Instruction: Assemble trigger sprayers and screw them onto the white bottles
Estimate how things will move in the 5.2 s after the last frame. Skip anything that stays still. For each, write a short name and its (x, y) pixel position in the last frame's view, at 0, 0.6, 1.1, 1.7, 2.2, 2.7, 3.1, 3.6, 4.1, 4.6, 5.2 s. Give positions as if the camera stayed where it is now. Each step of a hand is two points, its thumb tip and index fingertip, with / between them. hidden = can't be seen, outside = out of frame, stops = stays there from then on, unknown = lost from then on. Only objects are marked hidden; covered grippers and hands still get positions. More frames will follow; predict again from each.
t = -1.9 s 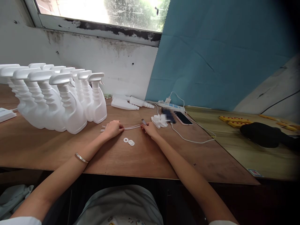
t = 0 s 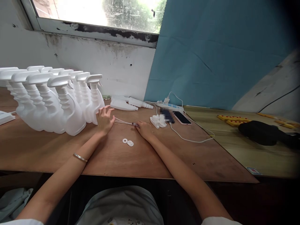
white plastic bottle: (97, 105) (97, 104) (100, 104) (108, 106) (122, 113) (126, 114) (126, 118) (121, 116) (124, 121) (127, 115) (130, 113)
white trigger sprayer head: (94, 79) (94, 79) (97, 79) (107, 77) (150, 123) (157, 120) (159, 120) (157, 118) (159, 119) (159, 117) (162, 117)
small clear-handled screwdriver: (135, 124) (130, 130) (130, 131) stops
left hand: (114, 116)/(114, 110) (104, 113)/(91, 103) (104, 113)/(94, 105) (111, 114)/(105, 108) (111, 118)/(118, 110) (118, 118)/(113, 107) (120, 122)/(114, 110) (109, 110)/(107, 109) (114, 114)/(117, 117) (109, 109)/(115, 112) (115, 113)/(119, 116)
right hand: (136, 126)/(136, 126) (128, 132)/(130, 125) (127, 133)/(129, 128) (129, 128)/(131, 121) (136, 122)/(139, 115) (149, 117)/(144, 118) (153, 116)/(147, 121) (147, 118)/(139, 125) (149, 116)/(143, 120) (153, 114)/(146, 113) (155, 113)/(150, 116)

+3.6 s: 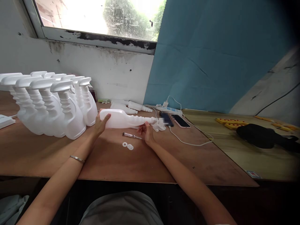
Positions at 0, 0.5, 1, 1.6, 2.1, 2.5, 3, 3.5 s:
white plastic bottle: (121, 119) (124, 124) (127, 119) (130, 117) (129, 119) (131, 119) (135, 116) (137, 95)
white trigger sprayer head: (156, 122) (158, 122) (158, 121) (161, 120) (161, 120) (160, 121) (165, 119) (202, 100)
left hand: (109, 113)/(108, 113) (114, 117)/(117, 120) (109, 113)/(115, 115) (115, 116)/(119, 120) (114, 117)/(115, 127) (115, 116)/(110, 124) (122, 120)/(121, 119) (124, 95)/(125, 100)
right hand: (146, 121)/(139, 128) (148, 119)/(142, 124) (152, 118)/(145, 117) (155, 116)/(150, 120) (155, 116)/(149, 121) (154, 116)/(149, 121) (158, 114)/(153, 118) (194, 94)/(188, 95)

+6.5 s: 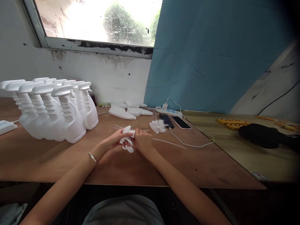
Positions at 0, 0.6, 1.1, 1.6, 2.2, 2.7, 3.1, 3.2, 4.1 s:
white trigger sprayer head: (127, 133) (121, 132) stops
translucent dip tube: (164, 141) (155, 143) (153, 146) (153, 145) (153, 147) (155, 148) (155, 148) (155, 149) (155, 145)
left hand: (133, 134)/(131, 134) (128, 132)/(128, 134) (129, 134)/(128, 135) (129, 135)/(129, 134) (127, 134)/(126, 133) (127, 137)/(124, 135) (126, 135)/(125, 135) stops
right hand: (133, 135)/(137, 134) (128, 137)/(129, 135) (127, 138)/(128, 138) (129, 136)/(128, 136) (128, 137)/(128, 140) (128, 140)/(131, 144) (129, 138)/(130, 142) (129, 138)/(129, 141) (130, 136)/(130, 136)

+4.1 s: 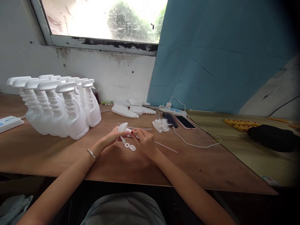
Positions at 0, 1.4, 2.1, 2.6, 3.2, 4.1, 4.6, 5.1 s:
white trigger sprayer head: (123, 130) (125, 135) (126, 136) (126, 136) (121, 131) (109, 123) stops
translucent dip tube: (158, 144) hidden (152, 156) (152, 156) (149, 156) (136, 120) (132, 122) (134, 126)
left hand: (130, 132)/(129, 135) (131, 135)/(126, 137) (131, 136)/(130, 139) (131, 136)/(130, 139) (124, 129)/(124, 136) (107, 114)/(113, 118) (109, 115)/(114, 117) (112, 116)/(117, 118)
right hand: (132, 134)/(132, 134) (131, 140)/(135, 147) (130, 142)/(132, 149) (130, 142)/(132, 150) (130, 143)/(134, 153) (156, 114)/(154, 117) (147, 122)/(147, 123) (149, 123)/(149, 124)

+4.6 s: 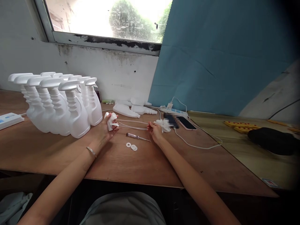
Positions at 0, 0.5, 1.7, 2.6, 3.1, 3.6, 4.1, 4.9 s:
white trigger sprayer head: (112, 122) (114, 122) (116, 122) (119, 124) (123, 126) (124, 133) stops
small clear-handled screwdriver: (136, 137) (136, 137) (135, 137) (137, 138) (134, 145) (137, 144) (143, 131) (136, 141)
translucent dip tube: (134, 121) (136, 126) (137, 128) hidden hidden hidden hidden hidden
left hand: (112, 114)/(116, 117) (115, 115)/(120, 117) (119, 118)/(119, 120) (120, 116)/(121, 126) (123, 119)/(127, 125) (128, 126)/(126, 134) (129, 127)/(129, 135) (129, 129)/(128, 135)
right hand: (149, 122)/(149, 123) (151, 123)/(151, 124) (134, 137)/(134, 134) (136, 140)/(133, 141) (132, 144)/(130, 145) (132, 141)/(129, 139) (133, 133)/(134, 132) (132, 138)/(130, 138)

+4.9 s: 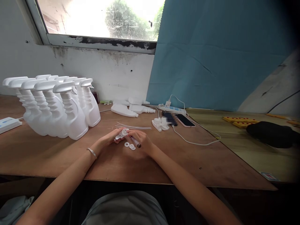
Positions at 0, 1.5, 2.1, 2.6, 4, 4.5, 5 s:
small clear-handled screwdriver: (134, 140) (142, 126) (140, 126) (142, 126) hidden hidden hidden
left hand: (127, 128)/(126, 135) (128, 130)/(128, 139) (129, 130)/(128, 139) (130, 134)/(128, 137) (131, 139)/(127, 127) (128, 128)/(125, 128) (123, 122)/(122, 128)
right hand: (130, 138)/(128, 137) (131, 129)/(133, 129) (130, 130)/(133, 129) (135, 125)/(136, 127) (137, 130)/(130, 132) stops

